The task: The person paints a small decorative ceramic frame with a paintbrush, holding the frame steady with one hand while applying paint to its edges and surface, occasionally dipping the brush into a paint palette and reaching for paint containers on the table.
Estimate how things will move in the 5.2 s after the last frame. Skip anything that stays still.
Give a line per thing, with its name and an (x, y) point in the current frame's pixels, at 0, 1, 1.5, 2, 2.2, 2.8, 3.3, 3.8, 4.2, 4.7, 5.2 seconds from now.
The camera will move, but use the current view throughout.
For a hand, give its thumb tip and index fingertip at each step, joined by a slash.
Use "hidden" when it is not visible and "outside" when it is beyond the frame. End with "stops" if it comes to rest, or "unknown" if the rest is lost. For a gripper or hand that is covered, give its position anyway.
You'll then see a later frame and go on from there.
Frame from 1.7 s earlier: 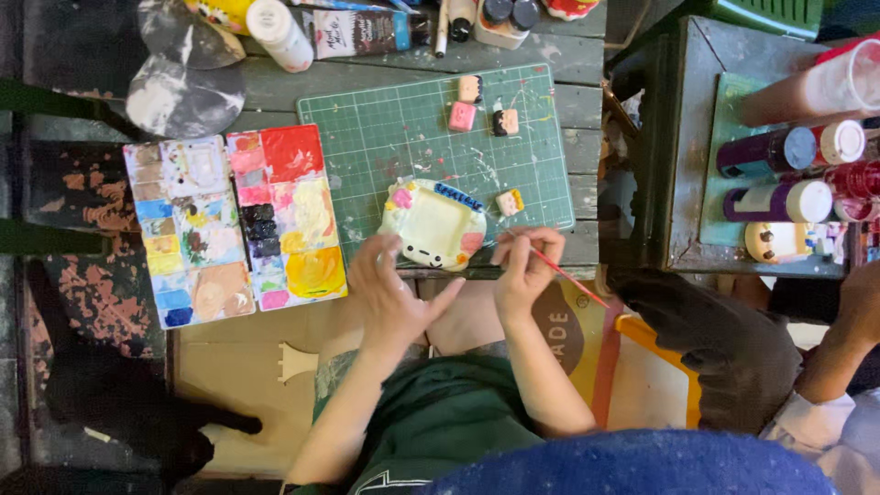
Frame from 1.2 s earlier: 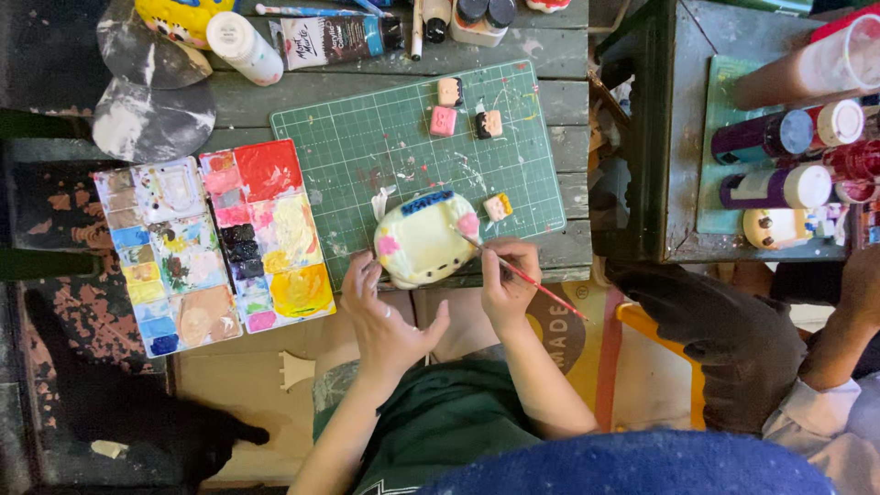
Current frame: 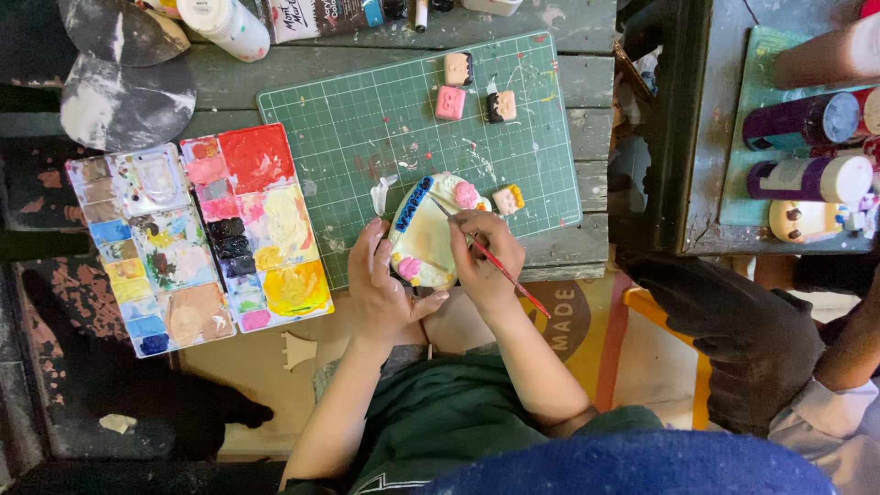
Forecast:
right hand: (453, 224)/(470, 226) (451, 225)/(468, 225) (453, 223)/(468, 222) (446, 230)/(456, 228) (450, 226)/(461, 224) (447, 228)/(455, 226) (446, 232)/(455, 230) stops

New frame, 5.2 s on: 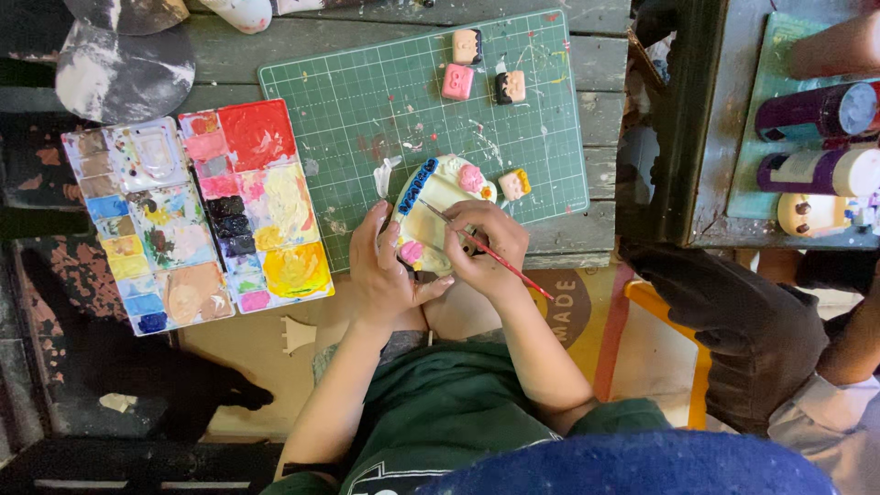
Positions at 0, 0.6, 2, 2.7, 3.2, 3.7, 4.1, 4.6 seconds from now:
cream decorative ceramic frame: (439, 214) (439, 214) (442, 213) (464, 195) (479, 182) (476, 193) stops
red-handled paintbrush: (487, 249) (493, 243) (503, 239) (475, 142) (449, 51) (388, 138) (390, 161) (387, 159)
left hand: (455, 276)/(393, 221) (455, 277)/(394, 220) (458, 276)/(398, 221) (485, 246)/(424, 190) (500, 233)/(438, 168) (494, 234)/(432, 171) stops
right hand: (447, 225)/(456, 223) (454, 223)/(466, 221) (462, 220)/(474, 218) unknown

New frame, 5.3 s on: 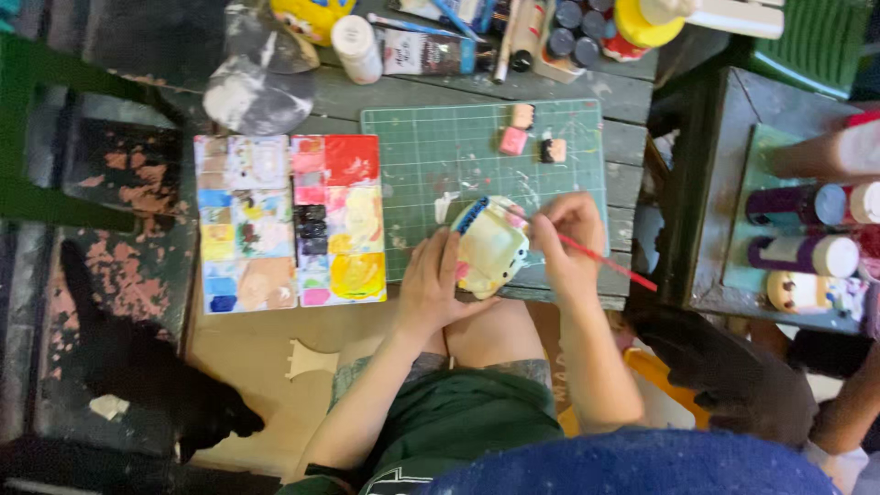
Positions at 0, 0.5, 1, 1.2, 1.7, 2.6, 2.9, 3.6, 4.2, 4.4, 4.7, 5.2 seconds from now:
cream decorative ceramic frame: (488, 246) (475, 260) (473, 268) stops
red-handled paintbrush: (577, 247) (540, 282) (529, 296) (529, 297) (528, 296) (531, 296) (530, 297) (532, 296) (533, 296) (529, 296) stops
left hand: (496, 298)/(452, 235) (486, 311)/(439, 253) (483, 319)/(435, 263) stops
right hand: (527, 222)/(537, 219) (498, 256)/(508, 253) (482, 269)/(491, 268) (481, 269)/(491, 268) (482, 268)/(491, 266) (479, 272)/(490, 270) (479, 269)/(489, 268) (481, 267)/(491, 266) (481, 269)/(491, 268) (481, 268)/(492, 266) (479, 267)/(490, 267) (474, 271)/(486, 271)

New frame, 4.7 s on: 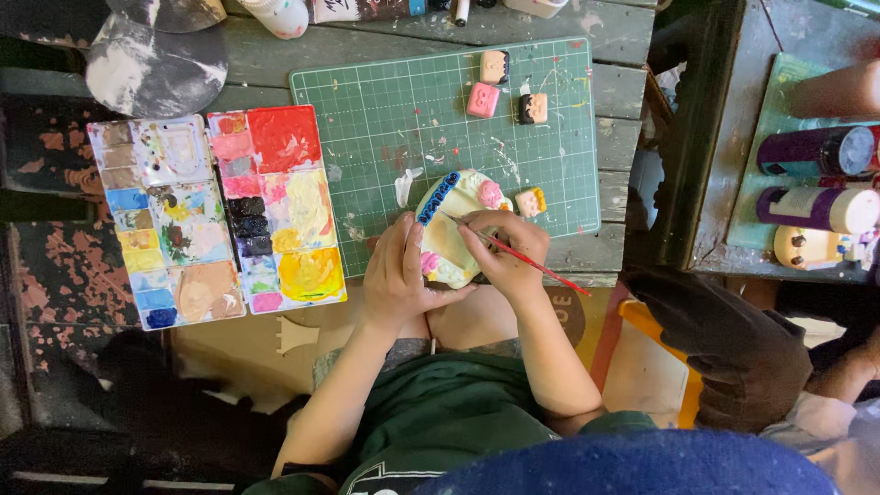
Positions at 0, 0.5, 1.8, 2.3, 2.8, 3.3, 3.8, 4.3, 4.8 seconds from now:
right hand: (464, 226)/(476, 225) (459, 231)/(471, 231) (455, 239)/(466, 237) (453, 240)/(464, 234) (450, 245)/(458, 238) (450, 243)/(459, 238) (453, 235)/(463, 232) stops

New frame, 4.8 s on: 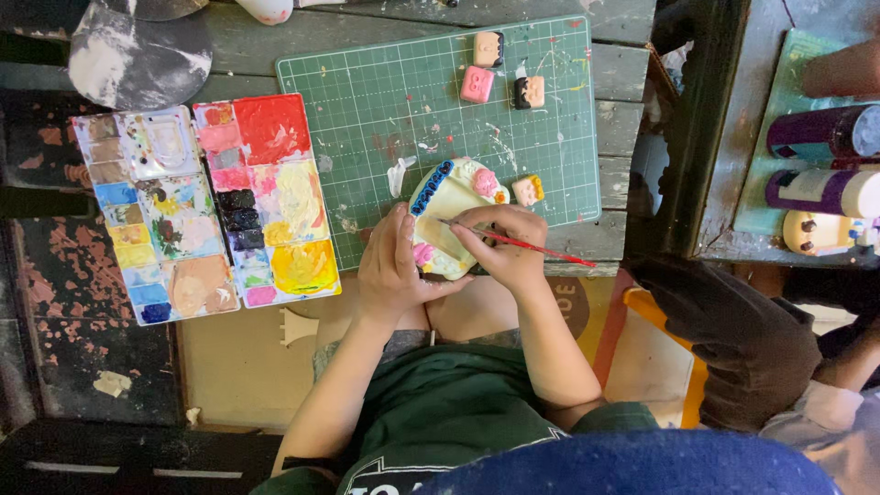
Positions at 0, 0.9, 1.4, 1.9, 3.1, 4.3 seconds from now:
cream decorative ceramic frame: (454, 219) (451, 220) (450, 220) (452, 220) (456, 217) (471, 185)
red-handled paintbrush: (516, 243) (522, 243) (514, 244) (515, 246) (540, 255) (552, 275)
left hand: (470, 269)/(406, 217) (468, 273)/(404, 221) (469, 274)/(401, 221) (471, 275)/(403, 222) (473, 280)/(405, 213) (466, 242)/(406, 191)
right hand: (455, 224)/(464, 224) (465, 216)/(475, 214) (469, 205)/(478, 202) (471, 205)/(482, 203) (494, 210)/(506, 210) (507, 250)/(506, 251)

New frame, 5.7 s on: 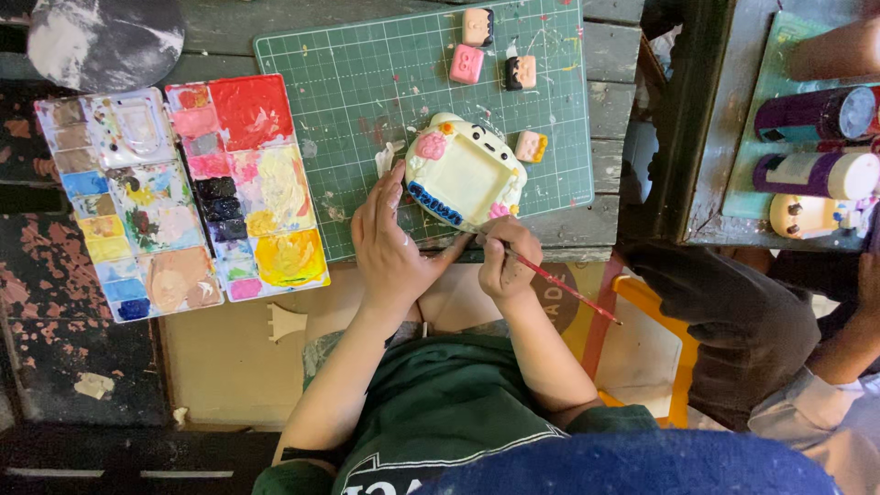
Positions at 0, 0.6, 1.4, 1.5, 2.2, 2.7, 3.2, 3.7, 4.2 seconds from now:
red-handled paintbrush: (546, 278) (535, 288) (543, 297) (554, 286) (548, 279) (553, 279) (564, 274) (515, 286) (514, 285)
left hand: (466, 230)/(397, 177) (465, 230)/(394, 178) (463, 231)/(394, 181) (462, 230)/(394, 182) (459, 226)/(391, 182) (459, 225)/(388, 181) (463, 220)/(384, 172) (459, 221)/(389, 149) (460, 218)/(392, 164)
right hand: (493, 233)/(494, 231) (487, 239)/(490, 239) (509, 246)/(506, 239) (528, 244)/(525, 237) (506, 235)/(496, 236) (513, 237)/(503, 236) (530, 236)/(524, 231) (482, 245)/(495, 245) (475, 245)/(489, 244)

